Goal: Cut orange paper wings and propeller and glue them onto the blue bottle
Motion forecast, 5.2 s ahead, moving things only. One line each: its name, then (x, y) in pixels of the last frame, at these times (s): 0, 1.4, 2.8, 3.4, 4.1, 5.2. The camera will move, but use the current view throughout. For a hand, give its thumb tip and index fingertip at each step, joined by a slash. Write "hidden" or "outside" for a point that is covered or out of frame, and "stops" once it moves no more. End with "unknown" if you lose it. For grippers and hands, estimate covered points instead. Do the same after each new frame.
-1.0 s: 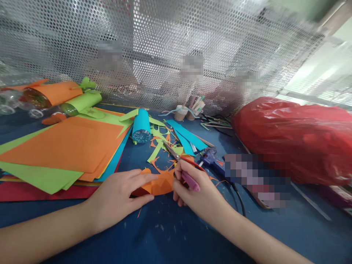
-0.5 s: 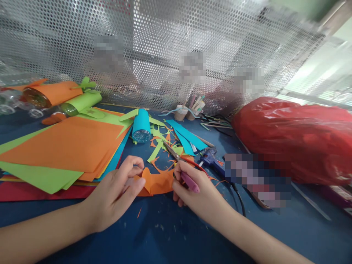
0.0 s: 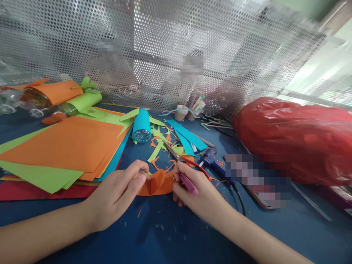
scissors with yellow and red handles: (182, 161) (180, 161) (190, 157) (185, 166) (184, 165) (180, 165)
purple pen: (188, 183) (157, 165) stops
small orange paper piece: (165, 182) (146, 151) (152, 132) (159, 140) (158, 140) (153, 139)
left hand: (145, 175)/(151, 175) (143, 151)/(139, 155) (153, 131)/(153, 134) (160, 137)/(163, 138) (161, 138)/(167, 138) (155, 134)/(158, 137)
right hand: (179, 188)/(179, 182) (184, 171)/(190, 172) (197, 174)/(176, 164) (190, 197)/(177, 179) (189, 194)/(182, 185) (184, 189)/(183, 187)

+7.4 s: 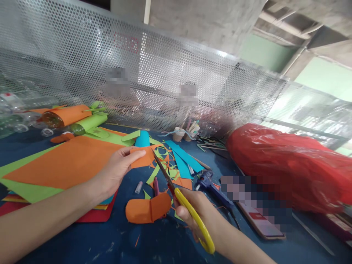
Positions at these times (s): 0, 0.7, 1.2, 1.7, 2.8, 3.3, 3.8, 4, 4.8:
scissors with yellow and red handles: (174, 191) (180, 194) (180, 194) (179, 194) (178, 193) (178, 192) (179, 187) (180, 180) (179, 180)
small orange paper piece: (143, 157) (149, 160) (149, 160) (149, 161) (147, 160) (145, 158) (150, 170) (153, 175) (165, 194)
left hand: (149, 151)/(147, 152) (154, 154)/(156, 155) (155, 156)/(156, 157) (156, 157)/(157, 157) (154, 155)/(153, 160) (153, 153)/(153, 158) unknown
right hand: (175, 208)/(180, 214) (187, 229)/(173, 210) (188, 229)/(178, 214) (187, 228)/(182, 215) (185, 225)/(172, 209) (182, 222)/(173, 210) (176, 198)/(182, 207) (182, 185)/(188, 190) (170, 194)/(175, 188)

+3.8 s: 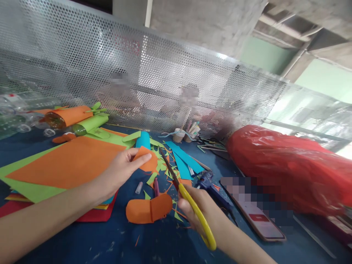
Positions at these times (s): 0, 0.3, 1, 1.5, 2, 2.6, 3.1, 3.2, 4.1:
two-lobed orange paper wing: (149, 210) (149, 210) (149, 210) (161, 207) (152, 206) (151, 211) (152, 213) (152, 214) (149, 206)
small orange paper piece: (151, 170) (153, 175) (165, 194) (181, 180) (162, 214) (156, 225) hidden hidden hidden
right hand: (176, 198)/(182, 207) (183, 185)/(188, 190) (171, 195)/(175, 188) (184, 175)/(182, 175) (167, 207)/(159, 209) (166, 225)/(150, 216) (169, 212)/(162, 211) (171, 205)/(168, 210) (166, 217)/(173, 222)

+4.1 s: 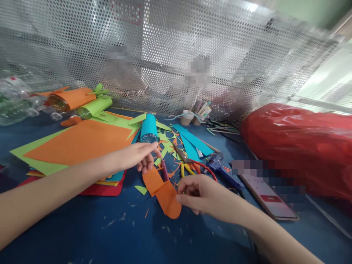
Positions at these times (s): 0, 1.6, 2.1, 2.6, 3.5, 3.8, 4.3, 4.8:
scissors with yellow and red handles: (186, 161) (190, 158) hidden hidden (186, 172) stops
small orange paper piece: hidden (158, 153) (158, 146) (160, 143) stops
left hand: (161, 142)/(162, 158) (164, 150)/(164, 152) (163, 144)/(164, 148) (166, 141)/(167, 146) stops
right hand: (175, 195)/(182, 200) (187, 165)/(192, 160) unknown

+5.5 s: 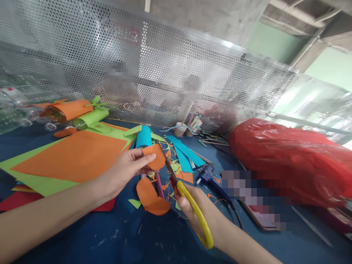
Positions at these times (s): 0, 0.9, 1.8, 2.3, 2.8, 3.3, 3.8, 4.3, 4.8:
scissors with yellow and red handles: (176, 183) (188, 173) (180, 186) (178, 188) stops
left hand: (159, 155)/(161, 158) (158, 162)/(154, 158) (159, 155)/(156, 160) (161, 155)/(159, 161) (161, 155)/(159, 161) (161, 155)/(159, 160) stops
right hand: (178, 199)/(178, 206) (187, 179)/(179, 187) (184, 210)/(170, 200) (180, 211)/(171, 203) unknown

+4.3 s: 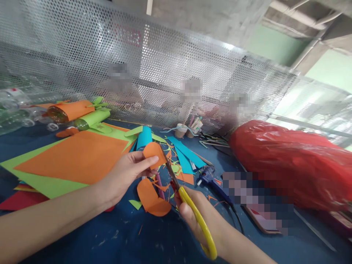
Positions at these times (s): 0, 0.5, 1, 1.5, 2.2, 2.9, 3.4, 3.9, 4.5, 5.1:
scissors with yellow and red handles: (178, 188) (178, 187) (178, 186) (178, 185) (178, 185) (179, 183) (179, 176) stops
two-lobed orange paper wing: (152, 200) (152, 200) (152, 200) (152, 200) (152, 200) (152, 200) (152, 200) (152, 200) (148, 193) (143, 204)
small orange paper piece: (155, 155) (154, 155) (153, 154) (155, 156) (156, 159) (154, 158) (156, 161) (172, 187) (169, 196) (166, 209)
left hand: (161, 157)/(159, 163) (161, 157)/(158, 163) (159, 156)/(155, 163) (160, 157)/(161, 163) (161, 160)/(163, 165) (159, 159)/(162, 164) (156, 158)/(153, 167) (170, 192)/(168, 200) (147, 196)/(165, 176) (149, 202)/(154, 199)
right hand: (180, 206)/(180, 212) (179, 204)/(182, 211) (177, 202)/(179, 209) (176, 200)/(178, 208) (176, 198)/(179, 206) (174, 198)/(179, 204) (182, 183)/(185, 179) (173, 190)/(174, 172) (174, 190)/(167, 192) (169, 202)/(158, 200)

